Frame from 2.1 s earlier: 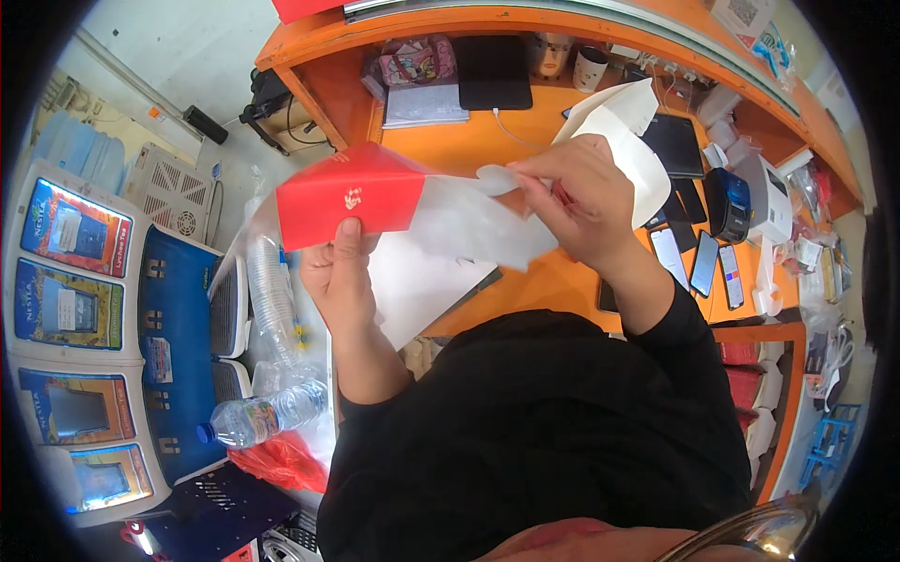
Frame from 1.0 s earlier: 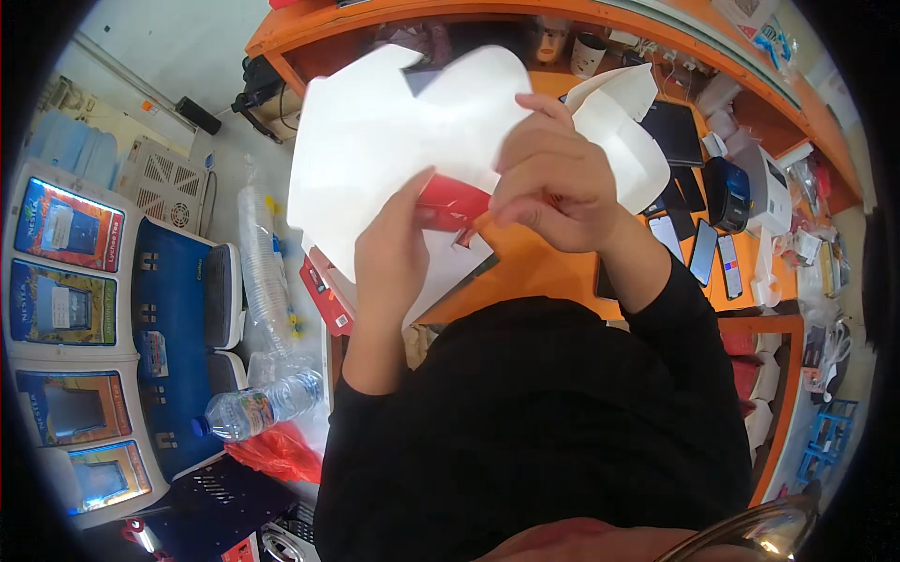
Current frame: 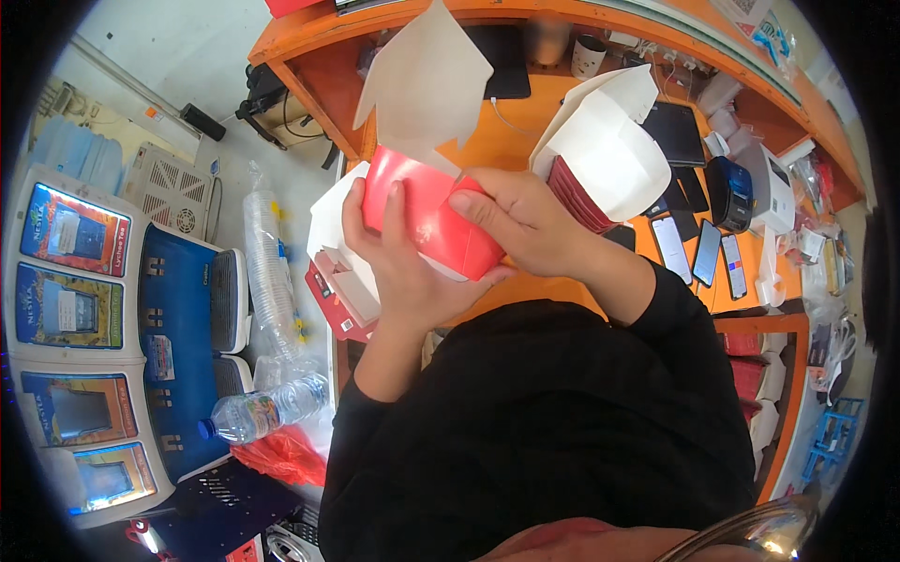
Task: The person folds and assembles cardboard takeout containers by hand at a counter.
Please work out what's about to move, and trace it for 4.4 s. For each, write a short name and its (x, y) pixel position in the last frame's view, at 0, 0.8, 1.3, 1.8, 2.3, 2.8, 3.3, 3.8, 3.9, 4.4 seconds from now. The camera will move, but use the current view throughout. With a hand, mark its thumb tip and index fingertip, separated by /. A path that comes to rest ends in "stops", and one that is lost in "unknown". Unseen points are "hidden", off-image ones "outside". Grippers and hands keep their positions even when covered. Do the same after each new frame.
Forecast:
red and cream cardboard takeout box: (426, 183) (441, 202) (570, 151) (457, 183) (538, 171) (690, 152) (616, 138) (613, 141) (615, 141) (608, 148)
left hand: (506, 261)/(401, 184) (507, 257)/(414, 232) (502, 271)/(451, 249) (500, 239)/(425, 233) (467, 208)/(415, 226) (584, 232)/(595, 208) (582, 222)/(581, 209) (575, 219)/(581, 217) (571, 221)/(577, 217) (577, 219)/(583, 223)
right hand: (458, 197)/(455, 208) (447, 245)/(443, 231) (663, 180)/(602, 131) (466, 254)/(463, 238) (665, 265)/(642, 223) (673, 184)/(674, 157) (594, 188)/(593, 181) (569, 182)/(582, 191) (566, 182)/(580, 194) (645, 129)/(646, 148)

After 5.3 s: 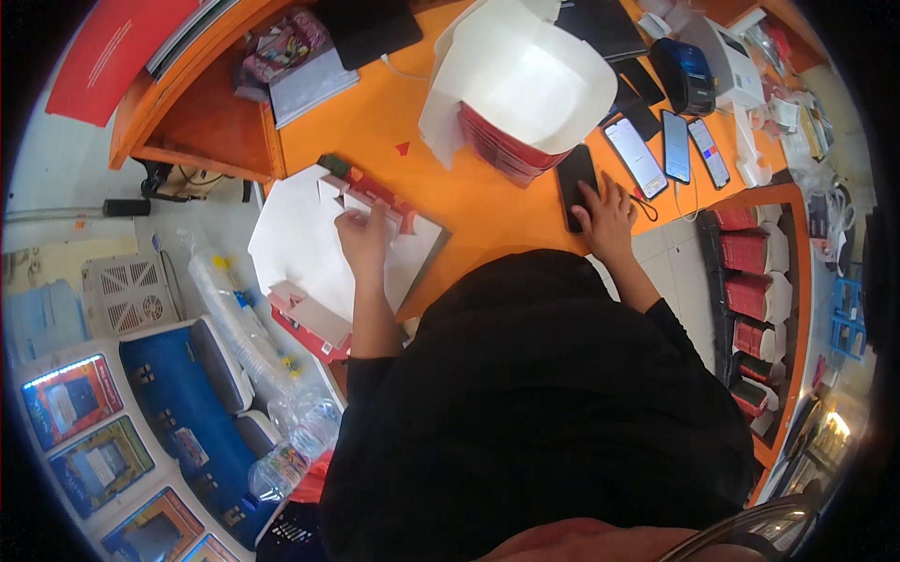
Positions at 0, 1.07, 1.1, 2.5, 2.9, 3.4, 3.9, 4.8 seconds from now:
red and cream cardboard takeout box: (335, 260) (351, 256) (355, 255) (331, 228) (347, 244) (357, 233) (362, 246) (308, 266)
left hand: (379, 202)/(357, 213) (321, 263)/(328, 243) (326, 261)/(336, 240) (370, 263)/(370, 244) (387, 266)/(391, 245) (375, 256)/(393, 242) (381, 255)/(397, 246) (204, 271)/(220, 235)
right hand: (575, 206)/(585, 181) (405, 301)/(365, 269) (400, 289)/(364, 254) (378, 223)/(372, 227) (397, 238)/(397, 239) (404, 228)/(397, 230) (412, 246)/(410, 247) (392, 205)/(367, 179)

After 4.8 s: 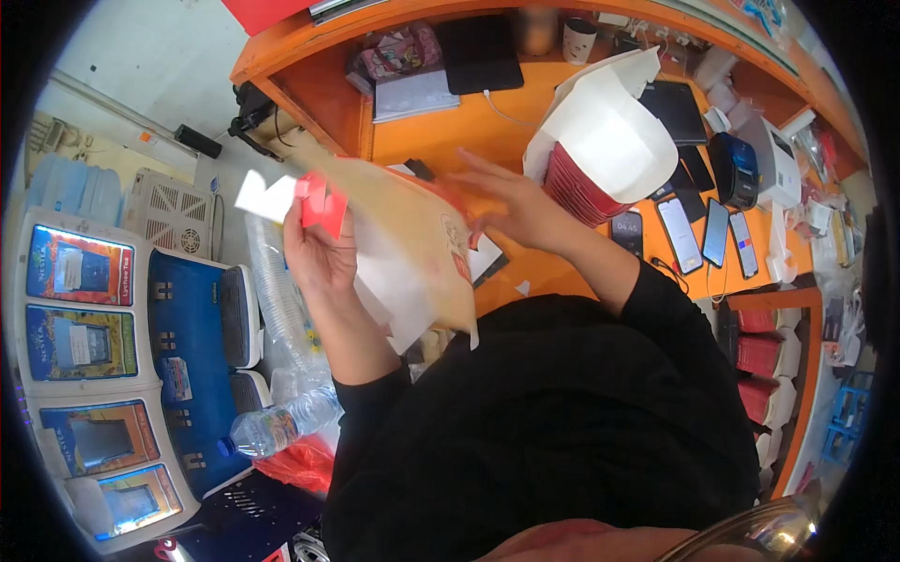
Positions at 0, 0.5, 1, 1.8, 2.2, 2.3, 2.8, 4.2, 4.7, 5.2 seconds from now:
red and cream cardboard takeout box: (387, 239) (370, 173) (385, 238) (410, 178) (397, 200) (408, 217) (419, 208) (640, 109) (619, 112) (614, 118)
left hand: (285, 209)/(314, 183) (351, 208)/(341, 180) (397, 216)/(381, 200) (413, 243)/(435, 214) (429, 242)/(416, 181) (434, 248)/(428, 185) (488, 256)/(392, 216) (592, 201)/(595, 187) (585, 204)/(585, 192) (582, 201)/(582, 193)
right hand: (478, 211)/(465, 181) (450, 199)/(446, 179) (460, 224)/(451, 212) (475, 235)/(473, 222) (466, 236)/(467, 228) (465, 239)/(466, 228) (450, 199)/(434, 215) (632, 158)/(633, 137) (602, 165)/(605, 155) (599, 180)/(595, 168)

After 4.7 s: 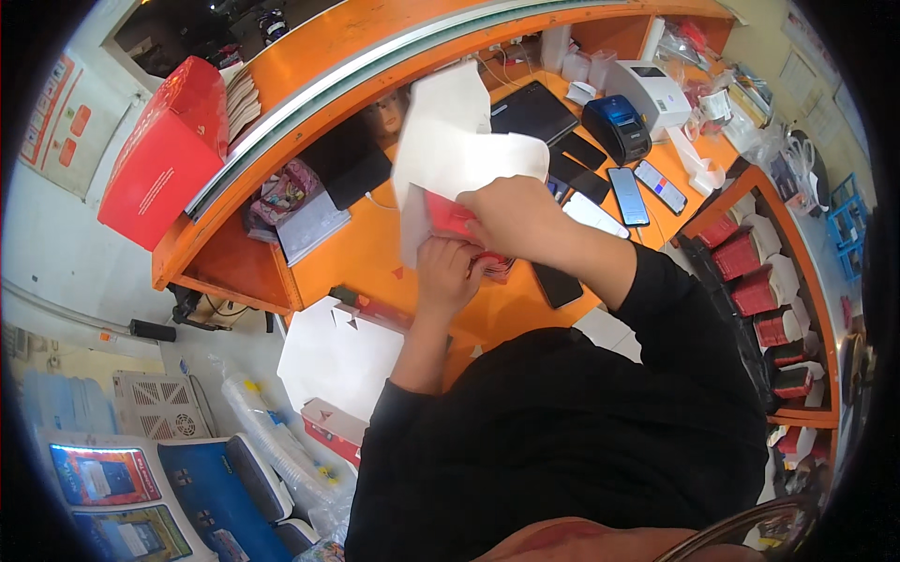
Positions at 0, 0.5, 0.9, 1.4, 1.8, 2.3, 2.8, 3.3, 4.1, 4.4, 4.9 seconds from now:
red and cream cardboard takeout box: (464, 169) (467, 172) (469, 176) (466, 176) (461, 198) stops
red and cream cardboard takeout box: (337, 365) (337, 365) (337, 365) (337, 365) (337, 365) (337, 381) (281, 423) (267, 420) (325, 372) (301, 373) (301, 414)
left hand: (485, 259)/(477, 250) (482, 258)/(476, 253) (484, 259)/(483, 249) (483, 260)/(477, 253) (369, 327)/(355, 346) (373, 335)/(372, 344) (335, 366)/(343, 349) (374, 362)/(372, 343) (413, 360)/(404, 359) (399, 352)/(388, 351) (265, 388)/(273, 360)
right hand: (474, 225)/(474, 213) (482, 234)/(475, 225) (454, 239)/(467, 238) (444, 259)/(452, 235) (457, 345)/(447, 339) (445, 354)/(433, 351) (426, 378)/(379, 367) (393, 355)/(360, 331) (409, 356)/(405, 350) (386, 346)/(387, 308) (387, 314)/(354, 283)

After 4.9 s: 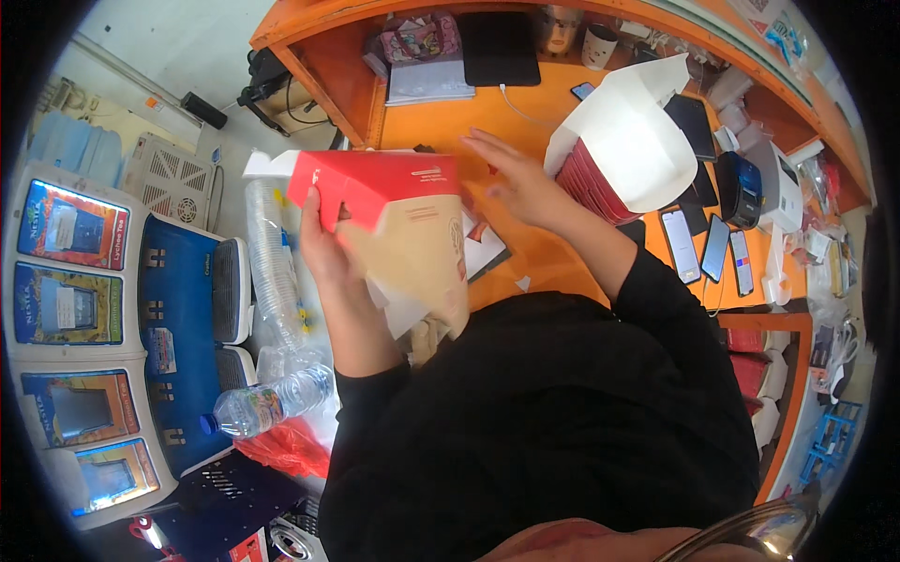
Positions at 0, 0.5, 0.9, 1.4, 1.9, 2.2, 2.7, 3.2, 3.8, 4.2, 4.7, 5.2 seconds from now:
red and cream cardboard takeout box: (394, 218) (371, 175) (384, 215) (392, 154) (410, 185) (409, 213) (439, 202) (462, 212) (738, 162) (659, 104) (636, 122) (629, 125)
left hand: (312, 192)/(338, 170) (364, 200)/(365, 178) (408, 206)/(398, 192) (419, 221)/(423, 200) (423, 234)/(423, 189) (427, 231)/(439, 185) (492, 250)/(423, 193) (502, 261)/(437, 221) (527, 215)/(492, 168) (600, 201)/(607, 189) (601, 204)/(601, 201) (593, 208)/(600, 208)
right hand: (480, 193)/(469, 145) (472, 199)/(475, 186) (465, 221)/(451, 208) (464, 210)/(447, 191) (464, 210)/(469, 204) (460, 236)/(461, 227) (461, 188)/(448, 205) (455, 231)/(445, 217) (829, 240)/(828, 166) (639, 153)/(638, 135) (614, 166)/(613, 160) (596, 171)/(604, 176)

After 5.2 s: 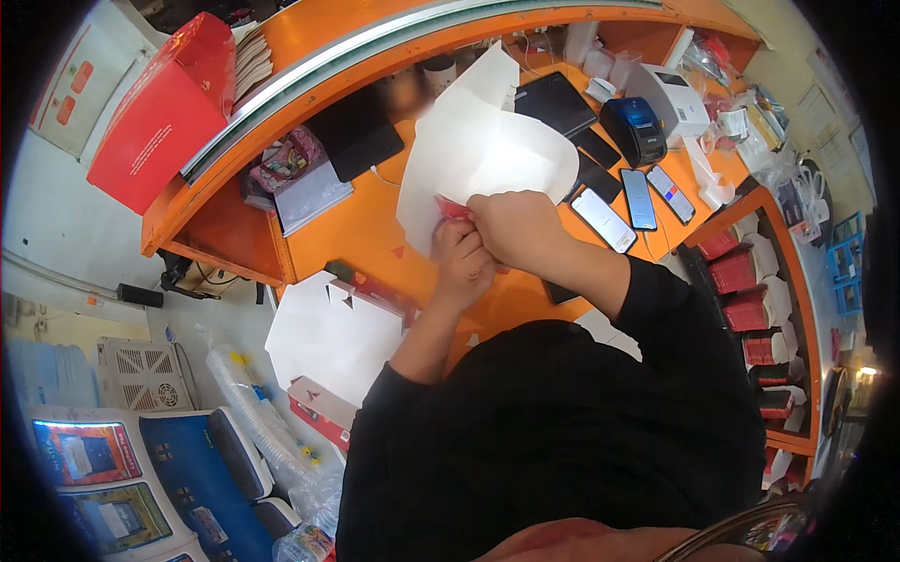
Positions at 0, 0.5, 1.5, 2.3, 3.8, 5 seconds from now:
red and cream cardboard takeout box: (330, 344) (330, 344) (328, 335) (347, 296) (314, 391) (301, 365)
left hand: (493, 251)/(498, 248) (461, 273)/(454, 269) (324, 346)/(325, 332) (367, 369)/(367, 352) (305, 368)/(311, 355) (323, 350)/(322, 338)
right hand: (474, 221)/(486, 218) (461, 300)/(463, 274) (419, 361)/(375, 342) (365, 281)/(340, 259) (378, 346)/(355, 288) (375, 335)/(358, 332)

